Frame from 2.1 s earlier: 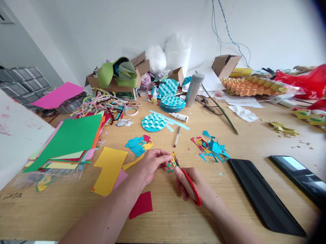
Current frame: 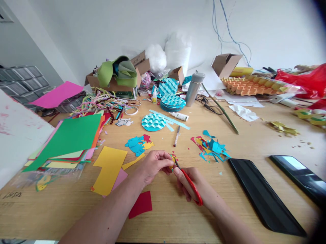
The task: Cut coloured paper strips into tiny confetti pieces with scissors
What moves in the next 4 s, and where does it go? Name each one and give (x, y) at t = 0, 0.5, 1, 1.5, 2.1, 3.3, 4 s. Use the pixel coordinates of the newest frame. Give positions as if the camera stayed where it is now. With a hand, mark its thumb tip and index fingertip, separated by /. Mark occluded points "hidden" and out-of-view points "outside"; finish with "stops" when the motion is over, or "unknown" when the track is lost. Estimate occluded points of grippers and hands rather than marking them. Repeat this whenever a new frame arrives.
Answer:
left hand: (176, 163)/(173, 162) (176, 162)/(173, 162) (175, 162)/(171, 161) (174, 156)/(170, 157) (173, 163)/(170, 164) stops
right hand: (171, 167)/(180, 187) (170, 167)/(180, 186) (171, 167)/(181, 187) (175, 165)/(180, 190) (172, 170)/(180, 192) (169, 175)/(180, 193) (169, 176)/(182, 192)

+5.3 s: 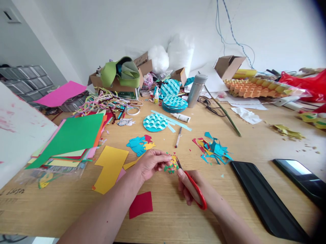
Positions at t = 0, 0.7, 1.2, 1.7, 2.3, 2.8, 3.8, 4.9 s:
red-handled scissors: (193, 183) (192, 183) (192, 183) (191, 184) (192, 185) (192, 185) (193, 183) (196, 176)
small yellow paper strip: (173, 159) (175, 162) (175, 163) (174, 163) (174, 163) (174, 163) (175, 162) (177, 175)
left hand: (173, 158)/(170, 160) (177, 162)/(173, 163) (178, 164)/(176, 167) (175, 162)/(174, 164) (175, 163)/(173, 165) (175, 164)/(173, 165) (177, 164)/(173, 165) (180, 178)/(177, 175)
right hand: (176, 168)/(181, 192) (172, 171)/(181, 190) (173, 170)/(182, 191) (172, 171)/(182, 191) (171, 175)/(183, 191) (171, 174)/(184, 191) (172, 171)/(185, 190) (177, 170)/(183, 181)

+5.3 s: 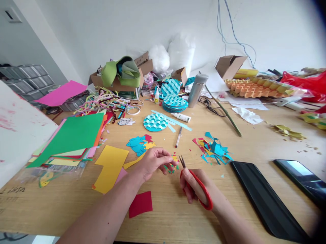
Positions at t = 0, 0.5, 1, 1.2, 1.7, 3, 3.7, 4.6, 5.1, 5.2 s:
left hand: (175, 159)/(171, 160) (177, 162)/(173, 163) (178, 165)/(173, 164) (178, 164)/(173, 164) (178, 164)/(173, 164) (178, 165)/(173, 165) (177, 164)/(174, 164) (176, 162)/(173, 163) (174, 154)/(173, 157) (175, 154)/(173, 157)
right hand: (182, 167)/(182, 189) (177, 172)/(182, 195) (177, 172)/(182, 193) (177, 172)/(182, 194) (175, 174)/(183, 194) (176, 174)/(184, 194) (172, 175)/(184, 193) (173, 172)/(184, 192) (177, 166)/(179, 190) (177, 165)/(178, 189)

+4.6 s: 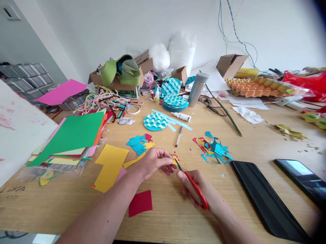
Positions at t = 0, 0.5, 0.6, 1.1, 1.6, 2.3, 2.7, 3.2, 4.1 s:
red-handled scissors: (194, 184) (192, 183) (191, 183) (188, 181) (187, 181) (187, 181) (187, 181) (187, 181) (196, 179)
small yellow paper strip: (174, 162) (173, 154) (174, 154) (175, 155) (176, 156) (175, 157) (175, 157) (174, 157) hidden
left hand: (176, 161)/(173, 163) (174, 153)/(173, 156) (175, 154)/(173, 156) (177, 155)/(174, 157) (178, 157)/(175, 161) (177, 158)/(175, 161) (176, 158)/(174, 160) (176, 158)/(174, 160) (166, 150)/(166, 153)
right hand: (173, 171)/(184, 191) (178, 165)/(179, 189) (177, 165)/(178, 188) (173, 163)/(175, 186) (172, 163)/(175, 186) (171, 163)/(176, 185) (171, 163)/(176, 185) (171, 164)/(176, 185) (189, 155)/(187, 186)

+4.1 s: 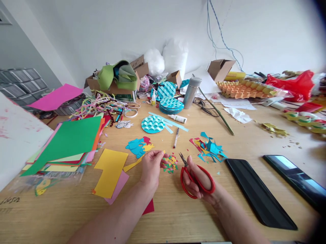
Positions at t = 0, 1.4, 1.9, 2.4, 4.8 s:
red-handled scissors: (195, 178) (193, 169) (205, 164) (229, 161) (194, 183)
left hand: (165, 152)/(165, 154) (182, 162)/(178, 168) (179, 158)/(176, 164) (175, 154)/(172, 159) outside/(155, 241)
right hand: (187, 156)/(186, 185) (179, 162)/(181, 171) (191, 156)/(192, 163) (218, 155)/(214, 156) (190, 179)/(180, 163)

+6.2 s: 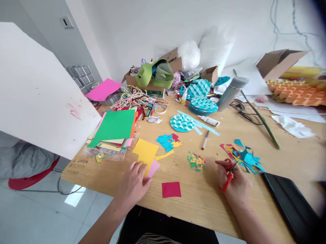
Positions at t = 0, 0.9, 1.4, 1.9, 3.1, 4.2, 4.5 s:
red-handled scissors: (229, 176) (229, 175) (230, 176) (232, 175) (235, 177) (214, 159) (215, 160)
red paper rectangle: (171, 190) (171, 190) (171, 190) (171, 190) (180, 188) (188, 148) (189, 149)
L-shaped yellow paper sheet: (145, 154) (144, 154) (146, 160) stops
left hand: (147, 177)/(149, 167) (138, 170)/(142, 166) (143, 181)/(142, 175) (144, 176)/(144, 176) (177, 185)/(178, 187) (191, 154)/(190, 150) (191, 154)/(191, 153)
right hand: (219, 167)/(218, 163) (222, 167)/(219, 164) (221, 165)/(218, 164) (222, 167)/(219, 165) (223, 166)/(221, 166) (200, 149)/(198, 156) (201, 151)/(200, 158)

